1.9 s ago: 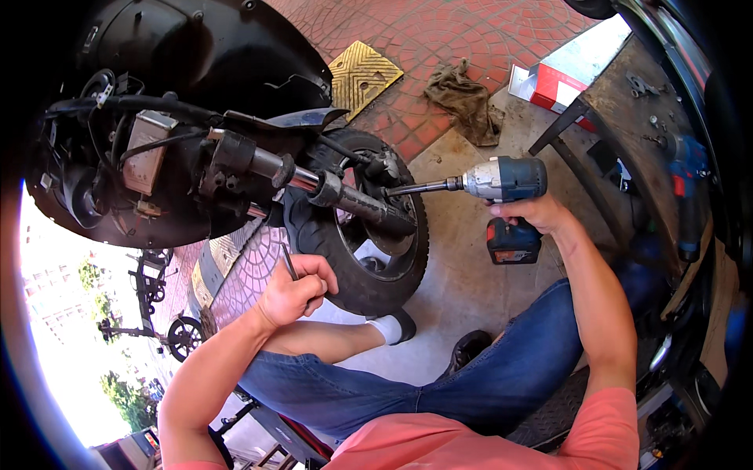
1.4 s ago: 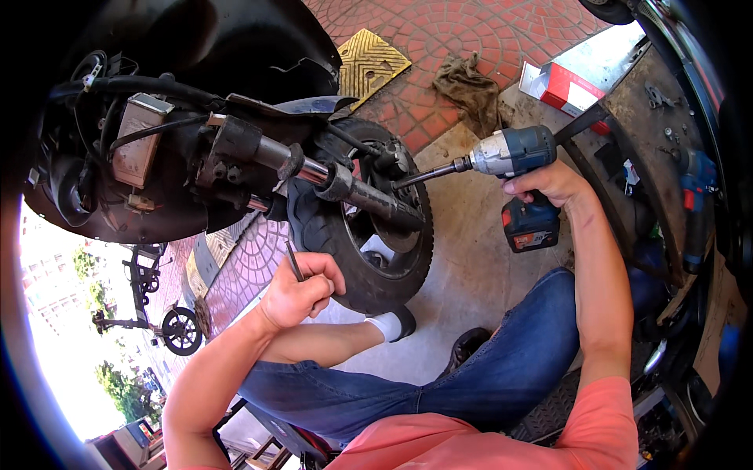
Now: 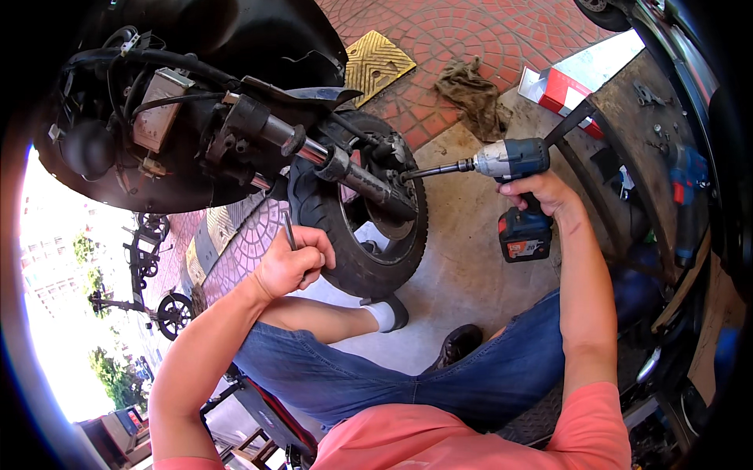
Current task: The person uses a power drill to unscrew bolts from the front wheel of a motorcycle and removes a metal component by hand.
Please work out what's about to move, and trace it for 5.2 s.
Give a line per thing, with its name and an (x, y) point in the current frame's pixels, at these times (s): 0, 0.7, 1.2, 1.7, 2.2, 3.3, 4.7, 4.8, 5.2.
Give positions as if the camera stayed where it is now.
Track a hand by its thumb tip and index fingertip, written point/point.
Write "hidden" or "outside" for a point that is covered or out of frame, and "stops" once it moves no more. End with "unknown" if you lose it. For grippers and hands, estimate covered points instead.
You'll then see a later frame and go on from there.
cordless impact wrench with long socket: (514, 161) (502, 155) (509, 158) (523, 152) (486, 126) (508, 115) (518, 123) stops
right hand: (506, 190)/(500, 181) (503, 192)/(501, 184) (506, 192)/(502, 181) (518, 181)/(509, 169) (482, 171)/(474, 152) (476, 159)/(474, 146) stops

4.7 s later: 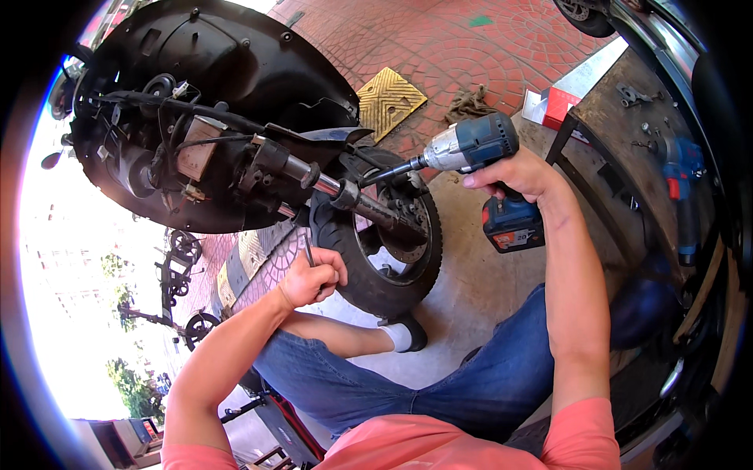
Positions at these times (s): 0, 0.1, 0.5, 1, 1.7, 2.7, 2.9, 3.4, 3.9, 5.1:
cordless impact wrench with long socket: (473, 146) (473, 145) (476, 148) (526, 163) (600, 283) (596, 277) stops
thin metal rod: (309, 253) (309, 252) (310, 251) (311, 250) (313, 254) (330, 249) (330, 249) (333, 246) (334, 247) (325, 256)
left hand: (333, 277)/(340, 284) (332, 276)/(340, 283) (335, 277)/(342, 284) (336, 275)/(342, 282) (336, 277)/(343, 285) (350, 270)/(355, 279) (351, 271)/(356, 280) (354, 269)/(358, 277) (354, 269)/(359, 278) (346, 276)/(353, 283)
right hand: (470, 183)/(468, 172) (470, 183)/(468, 171) (471, 184)/(470, 172) (514, 193)/(509, 175) (580, 274)/(588, 261) (378, 171)/(383, 174) (370, 170)/(378, 176) (366, 171)/(375, 175) (392, 172)/(406, 175) (410, 160)/(423, 171)

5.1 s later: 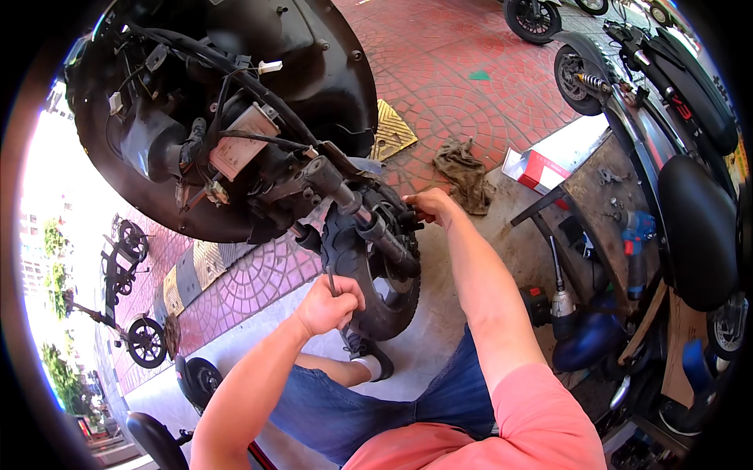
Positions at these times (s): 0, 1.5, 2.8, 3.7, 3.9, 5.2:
thin metal rod: (332, 282) (325, 289) (314, 288) (348, 280) (347, 280) hidden
motorcycle front wheel: (372, 258) (373, 257) (372, 261) (371, 262) (367, 259) (401, 217)
short steel bolt: (406, 200) (406, 202) (439, 199) hidden hidden hidden
left hand: (353, 303)/(360, 310) (348, 309)/(356, 316) (340, 307)/(346, 314) (364, 300)/(368, 309) (363, 299)/(366, 307) (430, 234)/(425, 226)
right hand: (402, 197)/(412, 209) (405, 200)/(411, 214) (440, 198)/(444, 208) (479, 195)/(483, 210) (487, 209)/(492, 217) (447, 271)/(450, 261)

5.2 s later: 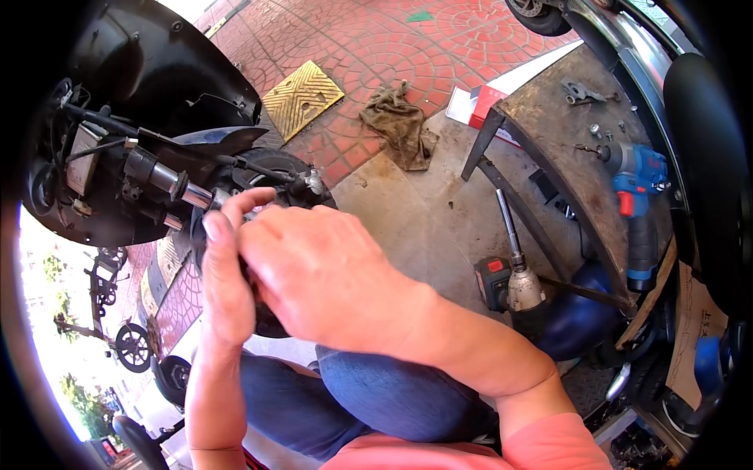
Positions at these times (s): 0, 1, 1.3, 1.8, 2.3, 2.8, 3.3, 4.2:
thin metal rod: hidden (260, 189) (214, 257) (197, 260) (191, 294) (198, 301) stops
motorcycle front wheel: (265, 188) (278, 247) (270, 219) (270, 221) (274, 243) stops
left hand: (201, 214)/(262, 197) (193, 257)/(207, 265) (221, 243)/(250, 230) (190, 264)/(229, 263) (173, 280)/(206, 281) (182, 286)/(214, 283) stops
right hand: (260, 263)/(261, 248) (274, 206)/(278, 207) (229, 276)/(229, 262) (281, 93)/(302, 103) (347, 116)/(336, 140) (325, 135)/(313, 167) (324, 143)/(320, 159) (316, 145)/(316, 164)

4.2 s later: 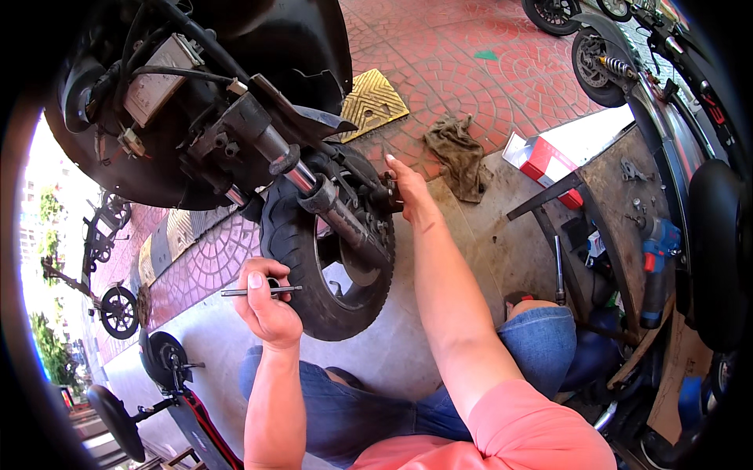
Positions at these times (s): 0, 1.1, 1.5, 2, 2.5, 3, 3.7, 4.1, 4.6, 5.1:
thin metal rod: (262, 290) (302, 268) (302, 306) (296, 310) (296, 303) (304, 278) (260, 251) (272, 253) (275, 250) (277, 247)
black brake caliper: (387, 194) (382, 192) (387, 184) (381, 178) (426, 86) (378, 133) (366, 144) stops
steel bolt: hidden hidden hidden hidden hidden (358, 222) (367, 238) (362, 235) (370, 231) (360, 227)
left hand: (252, 273)/(281, 276) (333, 264)/(325, 272) (332, 283)/(324, 279) (327, 286)/(318, 285) (328, 284)/(318, 283) (328, 267)/(320, 273) (262, 237)/(289, 258) (275, 243)/(298, 255) stops
right hand: (387, 156)/(380, 174) (368, 185)/(387, 183) (375, 182)/(389, 188) (370, 194)/(389, 183) (412, 105)/(444, 80) (377, 133)/(396, 122) (390, 226)/(394, 216) (391, 221)/(398, 220) (396, 220)/(400, 215) (384, 214)/(391, 213)

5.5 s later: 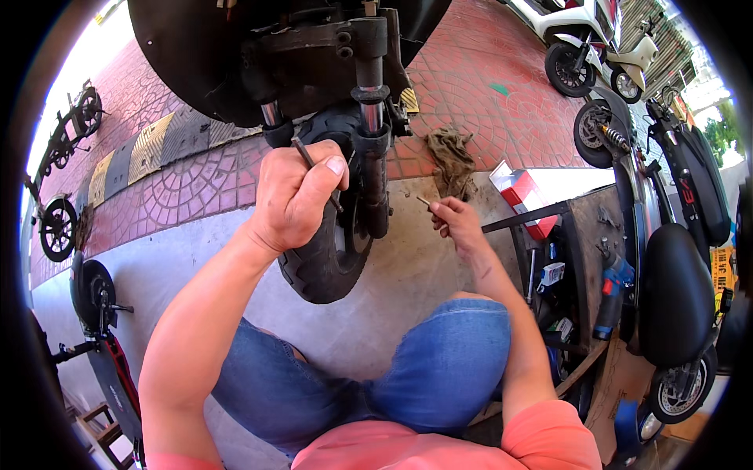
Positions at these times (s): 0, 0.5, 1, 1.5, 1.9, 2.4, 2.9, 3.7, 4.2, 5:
thin metal rod: (316, 174) (308, 173) (280, 216) (337, 206) (468, 179) (441, 296) (422, 331) (432, 334) (424, 337) (424, 337)
motorcycle front wheel: (331, 214) (331, 214) (331, 214) (331, 214) (402, 172) (402, 190) stops
steel bolt: (424, 202) (495, 263) (489, 260) stops
left hand: (336, 162)/(336, 187) (290, 168)/(302, 200) (252, 201)/(267, 242) (351, 186)/(368, 224) (492, 186)/(488, 209) (435, 313)/(417, 316) (396, 328)/(393, 321) (413, 312)/(407, 302) (329, 212)/(336, 219) (346, 203)/(348, 210)
right hand: (435, 206)/(435, 212) (490, 257)/(492, 264) (441, 236)/(438, 241) (426, 258)/(430, 213) (473, 224)/(480, 185) (488, 247)/(503, 207) (599, 373)/(626, 342) (536, 320)/(548, 302) (549, 341)/(557, 312) (542, 304)/(557, 296)

